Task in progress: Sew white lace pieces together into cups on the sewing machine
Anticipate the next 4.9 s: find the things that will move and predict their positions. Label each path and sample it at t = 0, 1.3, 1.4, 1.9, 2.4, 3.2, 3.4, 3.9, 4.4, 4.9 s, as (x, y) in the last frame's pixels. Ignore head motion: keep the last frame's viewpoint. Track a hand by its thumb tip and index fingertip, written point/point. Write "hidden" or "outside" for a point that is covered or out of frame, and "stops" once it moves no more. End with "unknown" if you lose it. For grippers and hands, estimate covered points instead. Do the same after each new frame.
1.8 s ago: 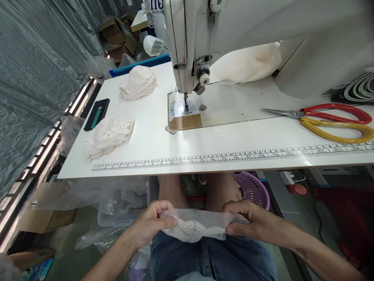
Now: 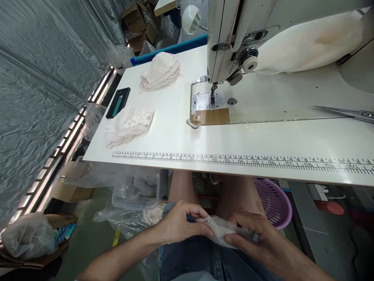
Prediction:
right hand: (223, 232)/(235, 243) (219, 227)/(226, 235) (220, 227)/(227, 234) (219, 224)/(226, 233) (221, 228)/(226, 232) (224, 229)/(226, 235) (225, 231)/(228, 235) (223, 228)/(229, 233) (224, 230)/(230, 236) (224, 233)/(235, 241)

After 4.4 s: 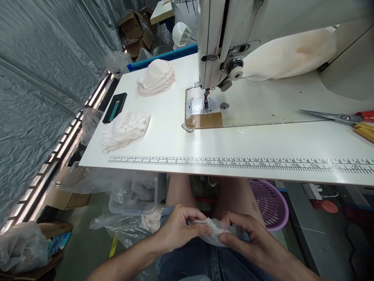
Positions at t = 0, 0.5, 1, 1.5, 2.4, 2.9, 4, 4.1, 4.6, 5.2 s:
white lace cup with sheer mesh lining: (216, 231) (219, 232) (218, 238) (217, 238) (215, 232) (207, 220) (231, 245) (233, 248) (237, 251) (238, 242)
left hand: (214, 230)/(212, 231) (217, 231)/(213, 234) (218, 231)/(215, 236) (219, 232)/(214, 236) (219, 237)/(212, 221) (202, 216)/(194, 202) (238, 233)/(233, 232) (237, 235)/(236, 233) (250, 242)/(236, 237) (250, 234)/(236, 230)
right hand: (219, 232)/(226, 237) (220, 235)/(230, 243) (216, 232)/(225, 242) (217, 229)/(227, 241) (213, 227)/(215, 225) (227, 214)/(230, 222) (237, 226)/(218, 216) (234, 227)/(222, 231) (248, 228)/(243, 235) (262, 231)/(249, 227)

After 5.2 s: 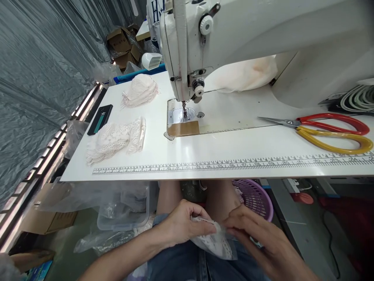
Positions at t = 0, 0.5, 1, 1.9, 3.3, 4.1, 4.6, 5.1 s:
white lace cup with sheer mesh lining: (215, 240) (210, 238) (214, 234) (209, 228) (207, 230) (151, 188) (177, 142) (176, 139)
left hand: (223, 231)/(215, 229) (215, 227)/(213, 230) (219, 226)/(212, 225) (208, 216)/(206, 217) (210, 222)/(206, 226) (174, 156)/(172, 160) (190, 125)/(185, 125) (179, 119)/(180, 121)
right hand: (235, 227)/(224, 225) (216, 222)/(215, 230) (251, 221)/(244, 212) (210, 224)/(219, 237) (206, 221)/(215, 235) unknown

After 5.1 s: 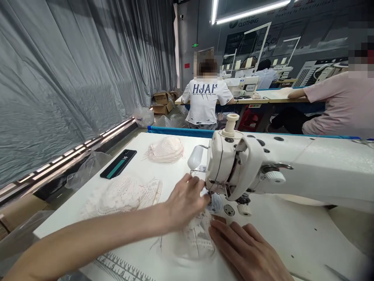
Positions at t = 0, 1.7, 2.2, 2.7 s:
white lace cup with sheer mesh lining: (190, 237) (197, 193) (198, 188) (190, 201)
left hand: (199, 205)/(200, 208) (200, 211)/(198, 221) (199, 200)/(195, 209) (198, 194)/(196, 189)

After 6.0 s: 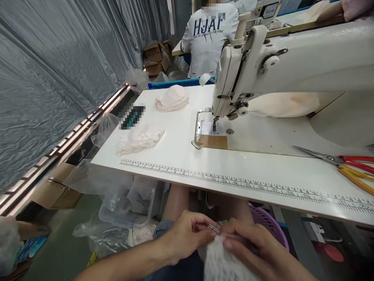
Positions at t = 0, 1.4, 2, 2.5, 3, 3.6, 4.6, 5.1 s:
white lace cup with sheer mesh lining: (210, 237) (193, 231) (199, 238) (202, 236) (204, 240) (203, 238) (207, 241) (209, 241)
left hand: (225, 233)/(223, 234) (190, 226)/(190, 223) (198, 235)/(197, 234) (198, 233)/(198, 234) (204, 245)/(201, 240) (202, 250)/(203, 234) (207, 242)/(202, 244) (210, 244)/(207, 245)
right hand: (224, 247)/(225, 251) (211, 233)/(207, 229) (206, 242)/(210, 248) (205, 244)/(210, 245) (208, 246)/(214, 247) (205, 241)/(211, 248) (212, 252)/(212, 250) (210, 244)/(217, 252)

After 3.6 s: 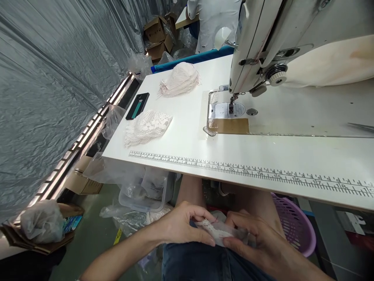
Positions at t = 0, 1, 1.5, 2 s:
white lace cup with sheer mesh lining: (221, 232) (225, 235) (227, 236) (231, 235)
left hand: (220, 246)/(220, 227) (226, 238)/(219, 237) (230, 240)/(224, 239) (229, 235)/(225, 231)
right hand: (223, 235)/(230, 243) (232, 249)/(231, 245) (229, 239)/(237, 247) (232, 234)/(239, 245)

